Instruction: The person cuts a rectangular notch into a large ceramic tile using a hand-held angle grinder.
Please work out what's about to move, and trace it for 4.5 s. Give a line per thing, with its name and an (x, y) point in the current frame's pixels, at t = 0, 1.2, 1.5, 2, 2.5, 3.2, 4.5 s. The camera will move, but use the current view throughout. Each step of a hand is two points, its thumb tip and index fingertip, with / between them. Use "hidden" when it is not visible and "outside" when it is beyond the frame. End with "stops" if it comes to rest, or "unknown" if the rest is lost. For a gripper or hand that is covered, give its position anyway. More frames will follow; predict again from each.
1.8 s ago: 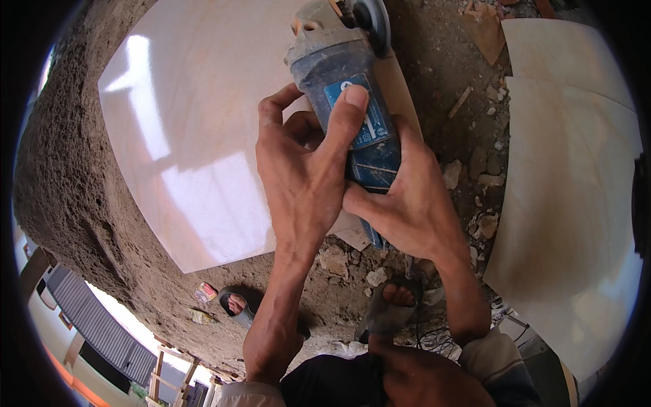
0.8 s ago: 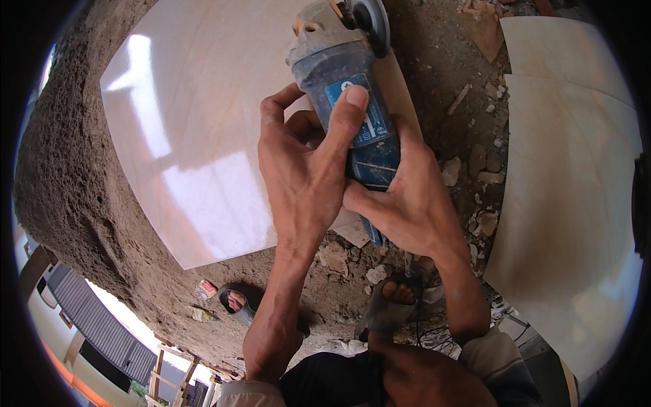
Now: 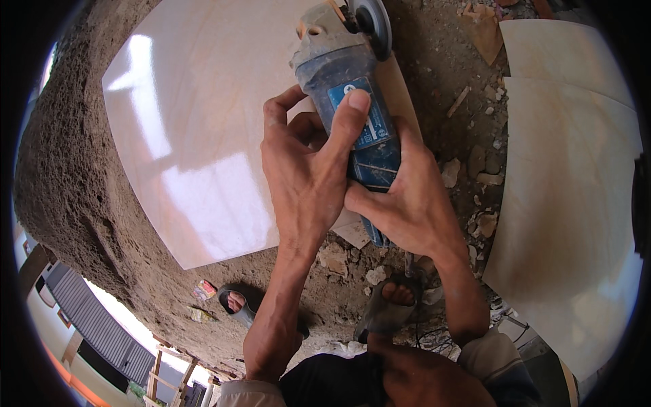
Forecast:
blue angle grinder: (354, 112) (482, 143) (540, 170) (566, 213) (577, 216) (582, 251) (162, 108)
large cream ceramic tile with brown back: (243, 106) (243, 106) (244, 100) (266, 113) (278, 126) (231, 249) (276, 139)
left hand: (360, 95)/(307, 99) (161, 148)/(152, 147) (155, 185)/(163, 193) (216, 222)/(233, 226) (294, 248)/(310, 244) (108, 285)/(116, 273) (225, 255)/(247, 260)
right hand: (345, 187)/(371, 134) (433, 234)/(461, 174) (483, 250)/(507, 194) (503, 281)/(528, 225) (510, 288)/(533, 222) (496, 314)/(524, 249) (172, 238)/(199, 160)

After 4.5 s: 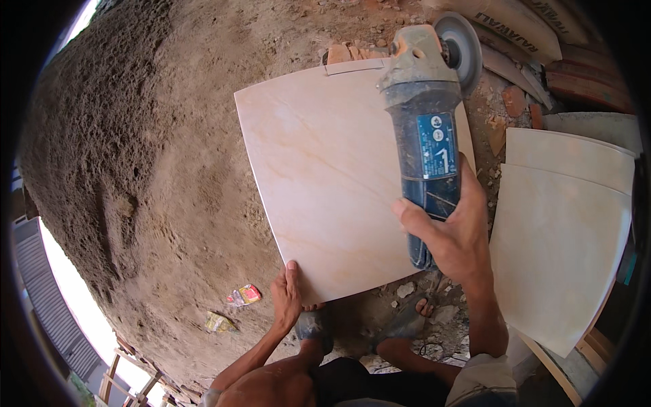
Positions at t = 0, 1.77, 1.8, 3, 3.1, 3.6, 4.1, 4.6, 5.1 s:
blue angle grinder: (428, 134) (309, 103) (309, 103) (308, 100) (308, 98) stops
left hand: (290, 263)/(301, 273) (310, 99)/(283, 95) (309, 99)/(281, 95) (307, 96)/(285, 94) (306, 96)/(284, 93) (303, 91)/(284, 93) (302, 93)/(287, 98) (305, 76)/(294, 83) (307, 77)/(293, 85)
right hand: (398, 204)/(418, 167) (292, 135)/(320, 124) (292, 136)/(319, 124) (289, 133)/(319, 126) (289, 132)/(319, 127) (293, 130)/(321, 127) (297, 133)/(317, 132) (294, 127)/(313, 140) (294, 129)/(313, 142)

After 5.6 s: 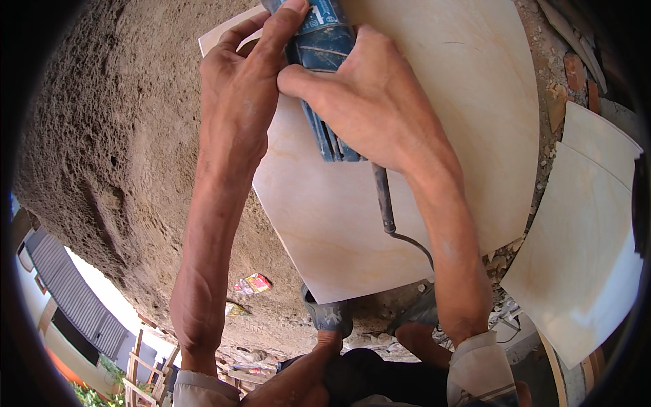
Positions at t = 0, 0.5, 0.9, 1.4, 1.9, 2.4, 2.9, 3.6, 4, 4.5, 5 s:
blue angle grinder: (316, 19) (316, 20) (316, 21) (317, 22) (316, 24) (318, 25) (319, 25) (318, 25) (314, 17) (374, 21) (402, 30)
left hand: (299, 12)/(283, 31) (300, 10)/(280, 29) (302, 17)/(283, 33) (301, 16)/(281, 31) (302, 17)/(279, 32) (303, 18)/(278, 34) (304, 20)/(277, 35) (304, 19)/(282, 34) (305, 6)/(271, 21) (264, 159)/(267, 154) (245, 145)/(252, 146)
right hand: (292, 84)/(330, 99) (294, 86)/(332, 102) (295, 88)/(335, 101) (293, 90)/(337, 91) (293, 91)/(340, 85) (295, 92)/(340, 89) (296, 93)/(341, 90) (296, 93)/(341, 88) (294, 85)/(341, 73) (353, 98)/(391, 77) (397, 104)/(425, 84)

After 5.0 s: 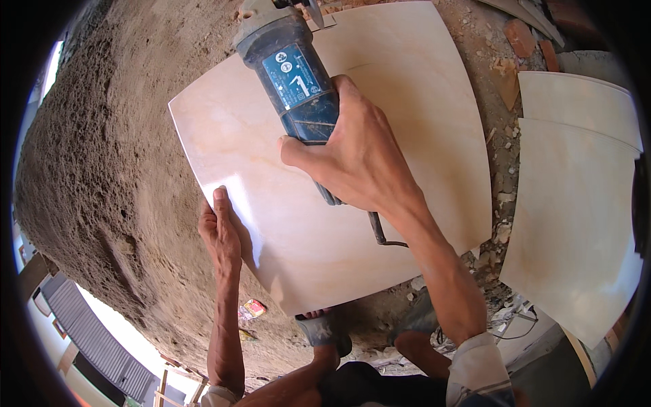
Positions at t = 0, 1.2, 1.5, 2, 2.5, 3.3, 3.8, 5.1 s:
blue angle grinder: (293, 79) (319, 53) stops
left hand: (219, 192)/(229, 190) (327, 55)/(289, 57) (327, 55)/(289, 57) (322, 52)/(293, 55) stops
right hand: (297, 143)/(331, 115) (301, 97)/(340, 86) (302, 96)/(339, 86) (302, 96)/(339, 88) (300, 96)/(338, 86) (300, 97)/(340, 88) (302, 97)/(338, 89) (305, 99)/(340, 91)

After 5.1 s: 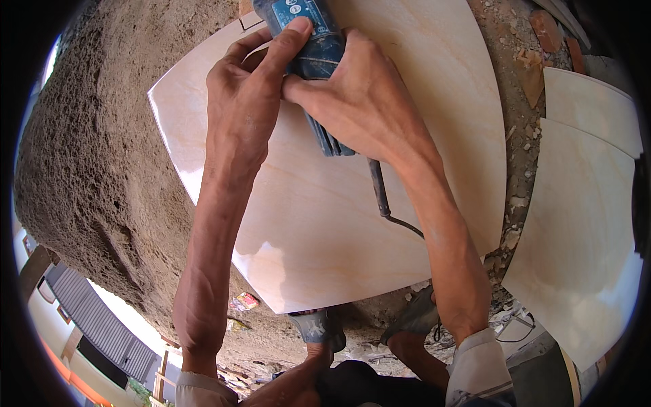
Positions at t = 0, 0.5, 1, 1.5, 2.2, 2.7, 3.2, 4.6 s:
blue angle grinder: (304, 27) (307, 26) (307, 26) (308, 27) (311, 28) (310, 31) (312, 28) (621, 117)
large cream ceramic tile with brown back: (331, 139) (331, 139) (331, 139) (331, 139) (331, 139) (331, 139) (331, 139) (358, 134)
left hand: (305, 29)/(278, 38) (310, 31)/(281, 38) (312, 31)/(280, 38) (312, 33)/(280, 39) (314, 34)/(281, 41) (316, 36)/(281, 41) (320, 33)/(284, 40) (238, 209)/(246, 201)

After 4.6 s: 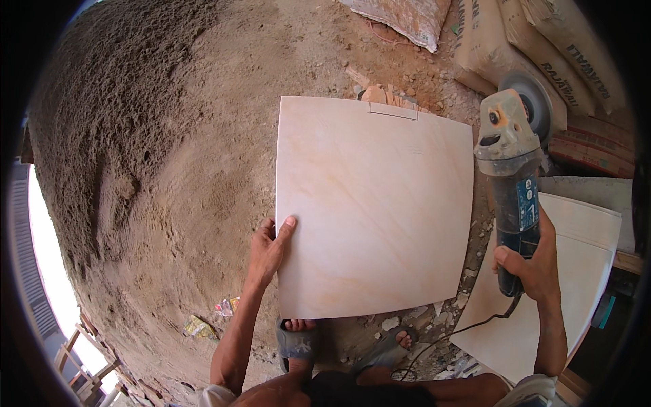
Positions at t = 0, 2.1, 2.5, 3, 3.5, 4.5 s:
blue angle grinder: (515, 188) hidden hidden (607, 336) (557, 270) (424, 216)
large cream ceramic tile with brown back: (374, 203) (559, 320) (583, 243) (350, 164) (331, 170) (305, 181)
left hand: (291, 217)/(286, 217) (502, 367)/(503, 342) (599, 64)/outside (194, 164)/(199, 158) (222, 201)/(226, 193) (219, 232)/(223, 235)

